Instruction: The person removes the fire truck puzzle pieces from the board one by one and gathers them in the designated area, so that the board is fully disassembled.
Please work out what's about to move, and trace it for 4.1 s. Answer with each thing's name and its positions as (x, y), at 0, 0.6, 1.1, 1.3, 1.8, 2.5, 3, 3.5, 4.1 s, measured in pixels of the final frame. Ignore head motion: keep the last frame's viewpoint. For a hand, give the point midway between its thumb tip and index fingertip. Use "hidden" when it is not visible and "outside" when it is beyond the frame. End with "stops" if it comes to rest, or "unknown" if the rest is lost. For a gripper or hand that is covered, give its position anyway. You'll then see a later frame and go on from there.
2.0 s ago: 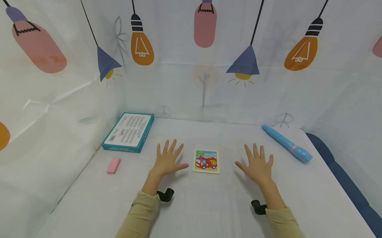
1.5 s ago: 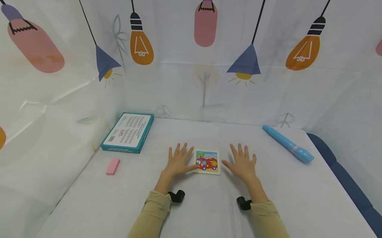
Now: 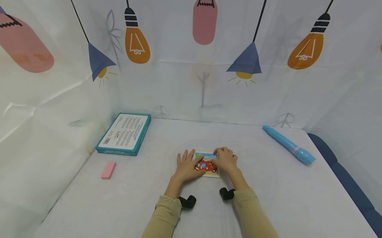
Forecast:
sky and red corner puzzle piece: (213, 157) (213, 156) (220, 154) (224, 154) (233, 154) (247, 155) (255, 156) (261, 157) (265, 159)
right hand: (214, 159) (213, 157) (222, 156) (227, 156) (236, 155) (251, 157) (259, 159) (265, 159) (271, 161)

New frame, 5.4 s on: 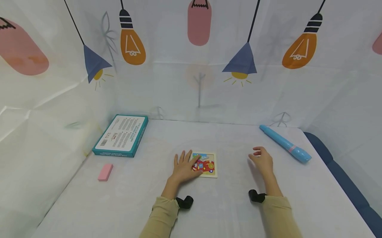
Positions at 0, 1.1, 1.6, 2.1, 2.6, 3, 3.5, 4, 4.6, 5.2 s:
sky and green edge puzzle piece: (204, 157) (204, 157) (204, 157) (204, 157) (204, 157) (203, 155) (211, 152) (220, 153) (231, 154) (242, 156)
right hand: (255, 153) (228, 153) (217, 156) (211, 157) (206, 160) (206, 158) (215, 153) (225, 155) (236, 155) (248, 157)

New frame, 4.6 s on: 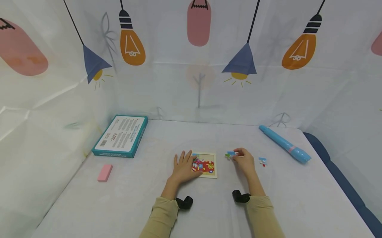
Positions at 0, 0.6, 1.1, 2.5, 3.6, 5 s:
sky and green edge puzzle piece: (230, 154) (242, 156) (247, 157) hidden (253, 160) (253, 160)
right hand: (236, 155) (248, 157) (254, 158) (253, 154) (223, 152) (201, 157)

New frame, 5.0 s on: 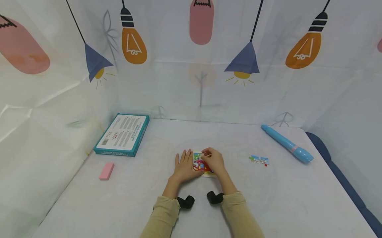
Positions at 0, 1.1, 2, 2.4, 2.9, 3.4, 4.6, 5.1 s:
green tree corner puzzle piece: (198, 156) (203, 150) (233, 152) (240, 153) (243, 155) (244, 156) hidden (244, 158)
right hand: (203, 156) (205, 152) (237, 152) (244, 154) (249, 156) (250, 157) (234, 154) (221, 158)

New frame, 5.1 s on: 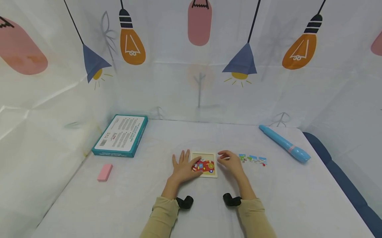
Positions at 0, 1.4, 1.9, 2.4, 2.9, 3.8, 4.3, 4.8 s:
red and yellow hose puzzle piece: (210, 165) (210, 164) (215, 158) (228, 156) (237, 156) (249, 161) (256, 164) (260, 165)
right hand: (220, 158) (213, 165) (218, 160) (231, 157) (241, 156) (256, 162) (263, 165) (267, 167)

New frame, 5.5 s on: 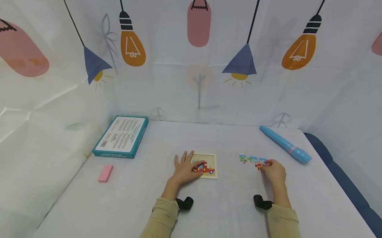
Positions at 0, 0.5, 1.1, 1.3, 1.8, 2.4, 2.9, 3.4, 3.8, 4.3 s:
red truck window puzzle piece: (204, 166) (204, 166) (204, 166) (204, 166) (204, 166) (204, 166) (204, 166) (203, 164) (205, 163) (220, 159)
right hand: (267, 167) (264, 164) (244, 159) (237, 158) (222, 159) (210, 161) (202, 167) (203, 166) (205, 161) (222, 157)

